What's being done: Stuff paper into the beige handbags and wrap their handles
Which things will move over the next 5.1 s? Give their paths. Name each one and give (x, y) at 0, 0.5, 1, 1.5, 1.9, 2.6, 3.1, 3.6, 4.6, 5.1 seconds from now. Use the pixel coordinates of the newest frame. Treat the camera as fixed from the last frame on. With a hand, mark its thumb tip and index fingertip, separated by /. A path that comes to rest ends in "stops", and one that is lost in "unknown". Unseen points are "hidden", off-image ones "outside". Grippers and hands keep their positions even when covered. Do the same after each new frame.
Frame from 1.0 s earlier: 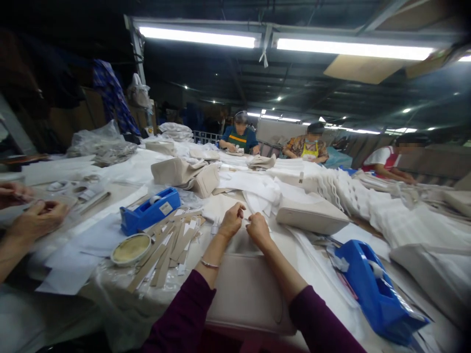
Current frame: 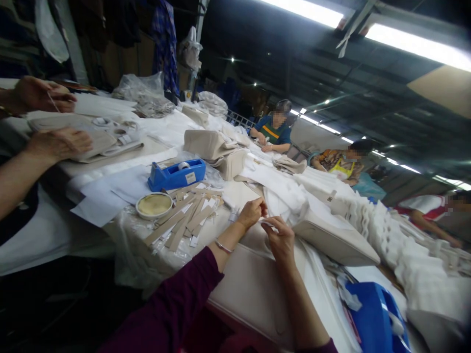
translucent white paper strip: (263, 219) (261, 241) (253, 268) (255, 264) (260, 264) outside outside (251, 302) (248, 300) (244, 326)
left hand: (259, 210)/(266, 211) (262, 224)/(268, 228) (261, 226)/(268, 229) (267, 220)/(272, 223) (251, 286)/(268, 286) (247, 309)/(263, 294) (246, 311)/(262, 293) (241, 304)/(256, 298) (239, 286)/(254, 283) (243, 302)/(253, 294)
right hand: (263, 224)/(261, 224) (272, 255)/(258, 253) (260, 299)/(247, 290) (252, 313)/(241, 301) (250, 321)/(240, 306) outside outside (268, 325)/(262, 327) (259, 289)/(263, 287) outside

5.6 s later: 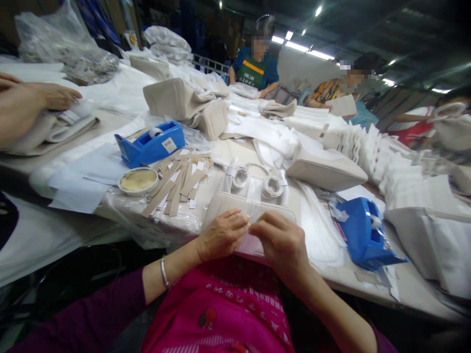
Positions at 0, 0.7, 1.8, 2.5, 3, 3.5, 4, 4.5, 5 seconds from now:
translucent white paper strip: (252, 230) (251, 219) (248, 216) (250, 217) (251, 217) (252, 223) (248, 223) stops
piece of clear tape: hidden hidden (405, 245) (404, 272) (335, 242) (264, 211) (245, 206) stops
left hand: (242, 236)/(250, 233) (247, 236)/(250, 230) (246, 229)/(267, 226) unknown
right hand: (256, 231)/(250, 240) (254, 205)/(252, 209) (424, 241)/(408, 241) (418, 271)/(412, 269) (438, 293)/(433, 292) (286, 225)/(284, 236) (256, 200)/(254, 203) (254, 201)/(251, 200) (248, 196)/(250, 201)

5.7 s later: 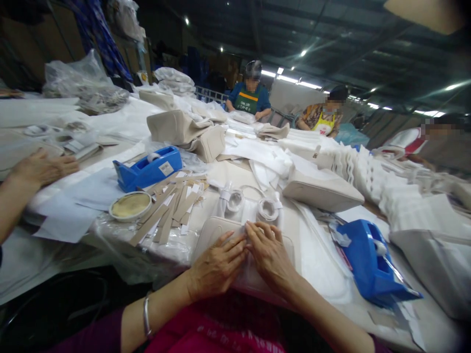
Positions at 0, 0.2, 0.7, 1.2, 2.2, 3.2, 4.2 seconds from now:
beige handbag: (244, 250) (244, 250) (244, 248) (240, 241) stops
small hang tag with string: hidden hidden hidden (204, 174) (200, 170) (195, 144) (308, 205)
left hand: (242, 269)/(252, 253) (241, 268)/(255, 254) (244, 276)/(261, 255) (202, 179)/(204, 181) (194, 172)/(197, 173) (198, 138)/(197, 134) (312, 138)/(315, 140)
right hand: (253, 242)/(245, 226) (247, 231)/(243, 219) (273, 229)/(284, 209) (294, 227)/(292, 222) (269, 182)/(263, 189) (272, 171)/(267, 170) (326, 190)/(317, 198)

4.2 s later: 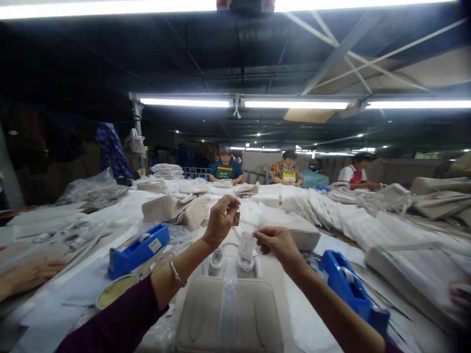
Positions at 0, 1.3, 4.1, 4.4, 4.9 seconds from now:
small hang tag with string: (247, 245) (305, 274) (242, 244) (249, 233) (243, 234)
left hand: (237, 206)/(239, 207) (316, 245)/(302, 245) (235, 244)/(236, 244) (237, 237)/(236, 238) (234, 233)/(230, 230)
right hand: (252, 233)/(255, 239) (314, 260)/(313, 247) (242, 241)/(244, 245) (248, 238)/(244, 235) (243, 235)/(244, 237)

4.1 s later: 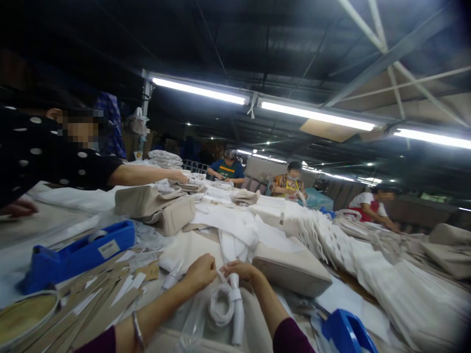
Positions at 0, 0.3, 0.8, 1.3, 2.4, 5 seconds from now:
beige handbag: (206, 333) (206, 333) (206, 333) (206, 333) (206, 333) outside
small hang tag with string: (223, 274) (236, 259) (227, 261) (218, 260) (244, 250) hidden
left hand: (215, 272)/(215, 274) (219, 262)/(218, 263) (215, 257)/(211, 250) (216, 261)/(218, 254) (220, 285)/(228, 285) (146, 349)/(155, 342)
right hand: (224, 269)/(226, 275) (233, 266)/(230, 260) (227, 263)/(229, 264) (222, 267)/(224, 264) (241, 254)/(236, 257) outside/(228, 350)

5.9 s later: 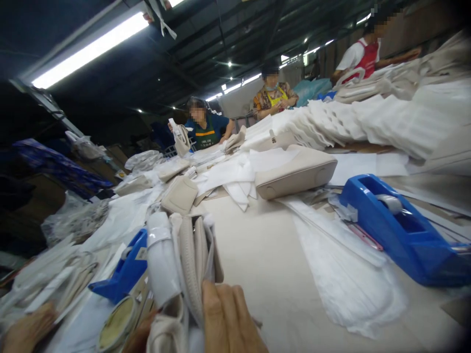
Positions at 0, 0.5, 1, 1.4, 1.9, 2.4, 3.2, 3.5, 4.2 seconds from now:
beige handbag: hidden hidden (220, 274) (240, 316) (248, 298) (254, 312) (232, 264) (236, 267) (251, 302)
white padding sheet: (239, 194) (239, 194) (239, 194) (239, 194) (239, 194) (239, 194) (234, 192) (234, 195) (279, 233)

